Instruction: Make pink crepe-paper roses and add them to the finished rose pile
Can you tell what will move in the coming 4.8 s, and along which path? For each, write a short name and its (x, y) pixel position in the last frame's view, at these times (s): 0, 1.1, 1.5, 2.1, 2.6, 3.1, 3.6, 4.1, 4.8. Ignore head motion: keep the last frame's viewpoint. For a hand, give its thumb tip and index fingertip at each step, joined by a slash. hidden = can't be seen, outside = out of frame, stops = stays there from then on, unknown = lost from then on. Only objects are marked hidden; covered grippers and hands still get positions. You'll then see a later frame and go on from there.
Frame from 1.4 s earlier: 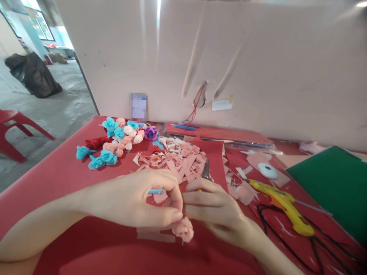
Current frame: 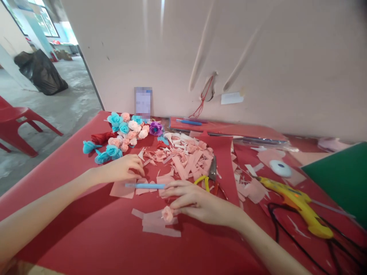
pink crepe-paper rose: (168, 215) (164, 213) (165, 213) (165, 213) (167, 207) (193, 227) (215, 218) (208, 207) (200, 206)
pink crepe-paper petal: hidden (141, 180) (141, 180) (142, 180) (150, 183) (182, 198) (207, 199) (204, 195) hidden
left hand: (144, 175)/(143, 180) (145, 181)/(143, 184) (144, 182)/(144, 184) (142, 175)/(141, 178) (148, 174)/(147, 179) (182, 194)/(186, 191) (203, 197)/(220, 201) (198, 200)/(202, 217) (197, 203)/(208, 213)
right hand: (175, 207)/(171, 218) (176, 205)/(168, 222) (175, 204)/(167, 220) (175, 204)/(168, 221) (175, 194)/(165, 204) (197, 209)/(181, 213) (205, 202)/(192, 207) (199, 197)/(188, 205) (200, 199)/(179, 198)

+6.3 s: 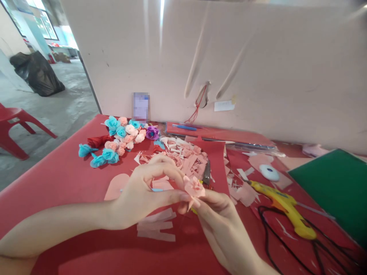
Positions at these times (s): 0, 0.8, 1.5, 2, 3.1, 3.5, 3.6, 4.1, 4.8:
pink crepe-paper rose: (194, 189) (187, 190) (192, 209) (188, 209) (169, 211) (170, 213) (173, 212) (174, 206) (192, 192)
left hand: (193, 197)/(183, 199) (185, 194)/(162, 184) (192, 205)/(181, 199) (179, 210)/(192, 190) (169, 216)/(196, 209) (164, 214)/(200, 209) (167, 213)/(202, 207) (170, 210)/(195, 197) (186, 190)/(184, 194)
right hand: (187, 198)/(184, 208) (182, 204)/(181, 198) (187, 206)/(176, 213) (198, 210)/(185, 215) (186, 215)/(172, 215) (189, 213)/(176, 223) (189, 214)/(178, 228) (189, 212)/(178, 224) (184, 203)/(173, 209)

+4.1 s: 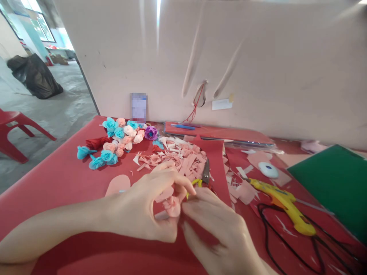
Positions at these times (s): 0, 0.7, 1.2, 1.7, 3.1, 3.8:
pink crepe-paper rose: (172, 206) (189, 192) (186, 195) (185, 199) (186, 203) (181, 208)
left hand: (168, 211)/(193, 197) (183, 190)/(181, 194) (178, 195)/(174, 203) (171, 198)/(178, 210) (173, 199)/(172, 215) (167, 212)/(159, 201)
right hand: (187, 212)/(176, 224) (182, 203)/(170, 209) (180, 204)/(166, 216) (177, 211)/(167, 223) (186, 216)/(173, 235) (191, 219)/(178, 237)

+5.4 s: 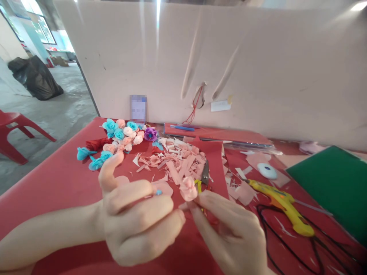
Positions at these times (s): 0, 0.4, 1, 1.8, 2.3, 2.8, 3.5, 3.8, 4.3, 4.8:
pink crepe-paper rose: (189, 189) (192, 188) (177, 221) (172, 238) (171, 238) (169, 239) (167, 236) (167, 236) (171, 233) (170, 230)
right hand: (197, 199)/(188, 210) (195, 200)/(187, 211) (189, 205)/(187, 229) (189, 215)/(179, 242) (189, 215)/(179, 240) (185, 216)/(176, 241) (186, 216)/(175, 241) (187, 217)/(179, 244) (192, 215)/(180, 238) (191, 215)/(179, 236)

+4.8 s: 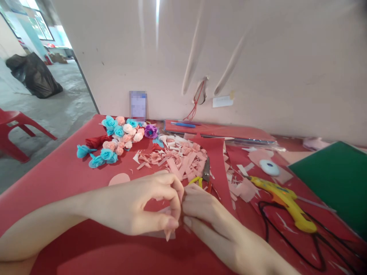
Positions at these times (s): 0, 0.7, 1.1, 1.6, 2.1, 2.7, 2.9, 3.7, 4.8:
pink crepe-paper rose: (170, 228) (184, 186) (185, 187) (187, 188) (186, 190) (181, 193) (183, 193) (183, 200) (177, 223)
left hand: (175, 224)/(168, 231) (167, 191)/(177, 214) (158, 198)/(176, 201) (177, 194)/(174, 202) (174, 187)/(175, 194) (170, 191)/(172, 204) (166, 191)/(178, 198) (175, 198)/(180, 197) (161, 196)/(172, 215)
right hand: (192, 212)/(180, 233) (184, 196)/(169, 211) (186, 200)/(176, 213) (188, 201)/(182, 217) (191, 200)/(183, 215) (180, 207)/(168, 214) (182, 208)/(172, 214) (187, 215)/(175, 222) (200, 212)/(190, 233)

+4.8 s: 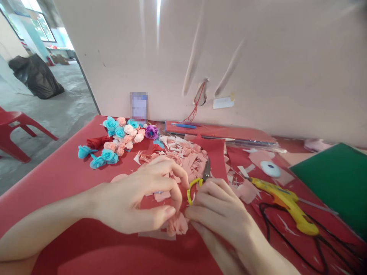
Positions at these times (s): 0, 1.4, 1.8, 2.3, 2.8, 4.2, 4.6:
pink crepe-paper rose: (177, 224) (177, 228) (177, 233) (177, 233) (174, 232) (186, 201) (187, 196)
left hand: (162, 197)/(172, 216) (178, 203)/(175, 214) (184, 219)/(174, 224) (186, 226)/(175, 229) (188, 231)/(175, 233) (190, 221)/(184, 198) (187, 213)/(188, 193)
right hand: (201, 213)/(191, 234) (200, 215)/(187, 232) (201, 221)/(187, 239) (201, 220)/(188, 240) (197, 216)/(185, 236) (190, 195)/(190, 217) (185, 198)/(181, 220)

